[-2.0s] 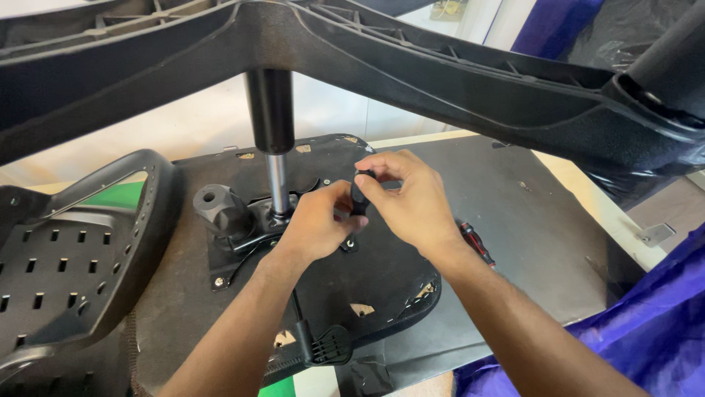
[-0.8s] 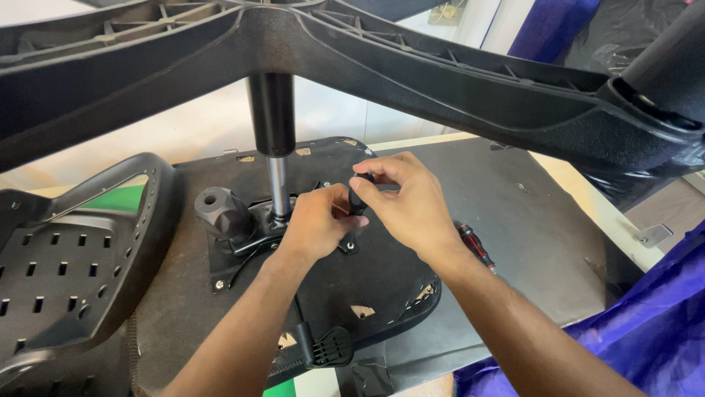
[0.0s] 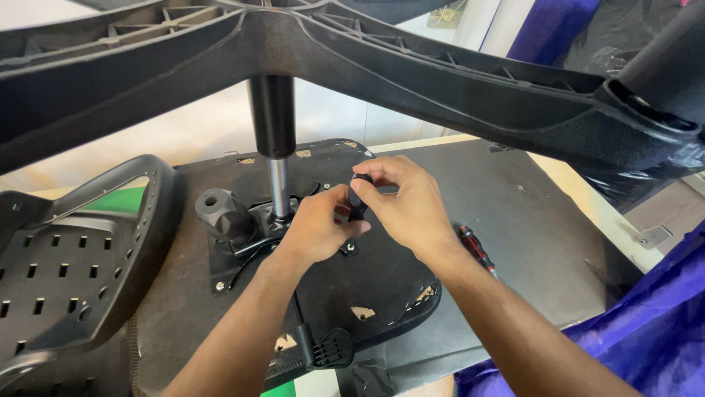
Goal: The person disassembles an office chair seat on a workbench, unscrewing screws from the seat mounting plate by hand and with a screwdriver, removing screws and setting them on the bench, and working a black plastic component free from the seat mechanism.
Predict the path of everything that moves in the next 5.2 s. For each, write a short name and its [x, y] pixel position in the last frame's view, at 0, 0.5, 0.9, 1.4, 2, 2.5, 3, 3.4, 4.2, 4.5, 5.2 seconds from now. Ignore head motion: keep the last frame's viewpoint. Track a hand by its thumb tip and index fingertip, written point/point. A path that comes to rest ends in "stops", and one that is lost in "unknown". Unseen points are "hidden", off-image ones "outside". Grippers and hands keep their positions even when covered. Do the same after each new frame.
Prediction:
left hand: [368, 228]/[356, 208] [366, 226]/[352, 207] [366, 225]/[348, 213] [367, 225]/[350, 215] [368, 229]/[343, 220] [367, 228]/[346, 216] [365, 229]/[354, 210] [362, 229]/[356, 214] [368, 229]/[349, 218] [362, 230]/[349, 220] [369, 229]/[358, 216]

